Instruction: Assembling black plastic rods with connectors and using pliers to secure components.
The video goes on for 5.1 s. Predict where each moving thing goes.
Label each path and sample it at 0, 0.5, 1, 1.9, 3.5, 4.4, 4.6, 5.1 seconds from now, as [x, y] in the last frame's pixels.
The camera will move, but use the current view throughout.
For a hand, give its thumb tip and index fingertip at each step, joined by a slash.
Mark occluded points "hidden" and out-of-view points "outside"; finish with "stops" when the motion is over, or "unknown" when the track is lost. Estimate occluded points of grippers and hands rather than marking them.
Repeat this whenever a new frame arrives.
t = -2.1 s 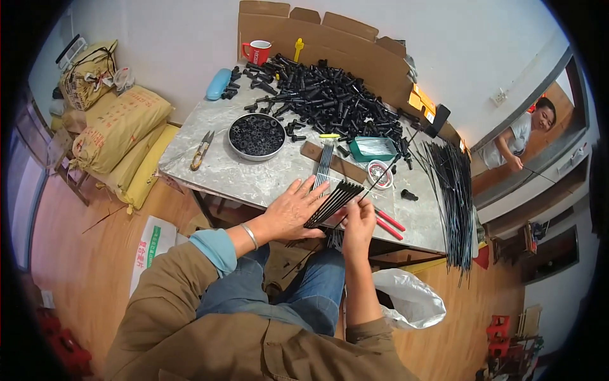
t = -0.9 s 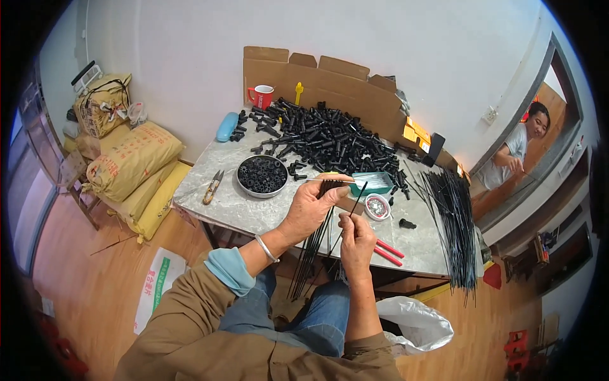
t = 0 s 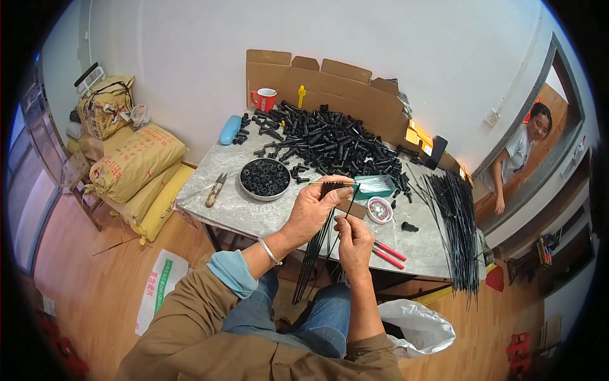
bundle of black hinged rods: [322, 217] [332, 229] [319, 231] [297, 224] [334, 234] [329, 224] [327, 224] [323, 256]
left hand: [345, 191]/[351, 183] [356, 206]/[356, 188] [317, 268]/[328, 232] [307, 266]/[324, 226] [322, 264]/[331, 221] [317, 258]/[333, 220] [318, 263]/[332, 223] [316, 276]/[328, 237]
right hand: [342, 220]/[339, 219] [323, 222]/[319, 219] [314, 227]/[312, 225] [477, 256]/[476, 253] [424, 212]/[420, 212] [324, 242]/[325, 232] [317, 238]/[312, 229] [336, 252]/[324, 243]

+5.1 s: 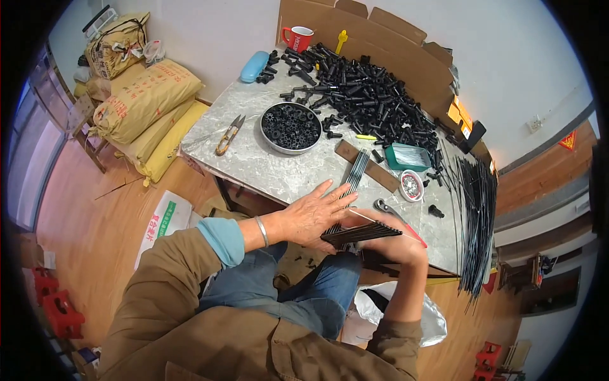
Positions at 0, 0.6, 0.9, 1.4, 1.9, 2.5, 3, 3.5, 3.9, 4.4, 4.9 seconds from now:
bundle of black hinged rods: [347, 231] [346, 239] [345, 240] [345, 242] [342, 239] [340, 237] [342, 237] [341, 235] [338, 228] [333, 225] [342, 228]
right hand: [364, 232]/[353, 218] [371, 156]/[368, 151] [373, 147]/[374, 149] [411, 159]/[411, 157] [413, 148]/[413, 147] [384, 163]/[383, 159] [384, 164]/[383, 161] [383, 162]/[382, 159] [382, 162]/[382, 160] [380, 157]/[379, 156] [376, 155]/[374, 149]

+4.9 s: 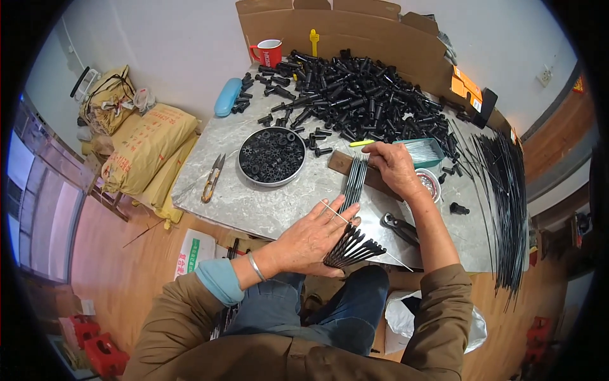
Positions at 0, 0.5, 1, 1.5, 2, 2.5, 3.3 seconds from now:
bundle of black hinged rods: [344, 252] [347, 250] [349, 249] [351, 253] [347, 262] [345, 263] [341, 264]
short silver wire: hidden hidden hidden hidden hidden [409, 148] [375, 168]
right hand: [372, 160]/[367, 153] [388, 165]/[385, 160] [381, 163]/[378, 162] [387, 167]/[385, 166] [414, 153]/[415, 151] [413, 148]/[413, 146] [385, 167]/[383, 165]

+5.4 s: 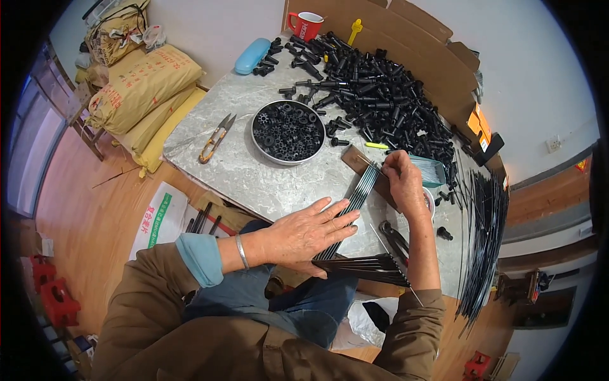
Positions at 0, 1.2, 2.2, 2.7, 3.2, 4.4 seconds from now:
bundle of black hinged rods: hidden [338, 255] [273, 318] [291, 276] [314, 255] [305, 327]
right hand: [389, 168]/[391, 164] [375, 195]/[363, 176] [272, 327]/[268, 326] [285, 355]/[274, 333] [269, 296]/[270, 284] [361, 297]/[364, 287]

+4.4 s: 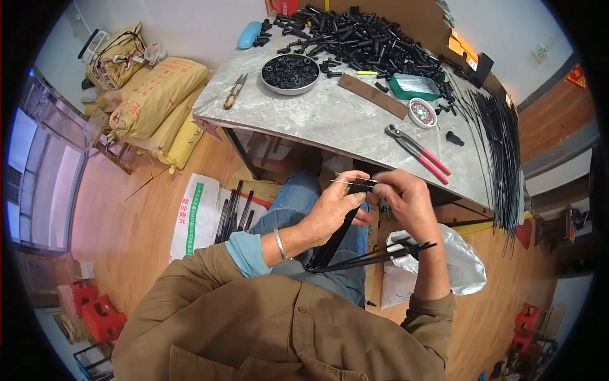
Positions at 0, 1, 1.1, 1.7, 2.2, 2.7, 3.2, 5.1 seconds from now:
bundle of black hinged rods: [338, 231] [344, 219] [346, 214] [351, 207] [347, 215] [332, 220] stops
black plastic connector: hidden hidden hidden hidden [371, 70] [327, 162] [322, 156] [322, 149]
left hand: [364, 192]/[369, 181] [370, 86]/[377, 77] [371, 53]/[375, 54] [373, 52]/[369, 51] [376, 84]/[372, 81] [338, 156]/[342, 157] [335, 149]/[339, 153] [342, 154]/[341, 151]
right hand: [383, 187]/[384, 179] [352, 196]/[342, 190] [351, 194]/[341, 189] [355, 190]/[344, 188] [359, 189]/[350, 184] [342, 190]/[334, 186] [334, 191]/[329, 189] [337, 189]/[331, 190]

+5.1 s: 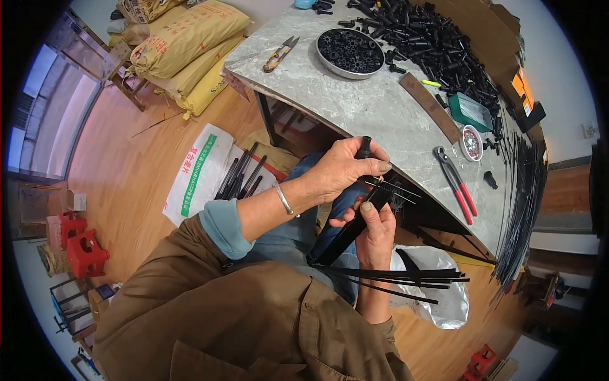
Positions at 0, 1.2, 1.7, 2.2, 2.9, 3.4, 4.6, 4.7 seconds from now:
black plastic connector: [364, 151] [350, 153] [343, 165] [341, 167] [343, 173] [347, 173] [387, 155] [388, 155]
left hand: [383, 165]/[382, 159] [372, 169]/[373, 165] [368, 182]/[366, 175] [362, 184]/[366, 176] [366, 190]/[369, 185] [368, 187]/[368, 185] [392, 154]/[402, 158] [393, 155]/[402, 159]
right hand: [367, 202]/[360, 199] [365, 198]/[360, 194] [355, 200]/[349, 194] [357, 199]/[346, 195] [364, 202]/[355, 193] [362, 198]/[365, 181] [369, 189]/[365, 188] [369, 189]/[364, 187]

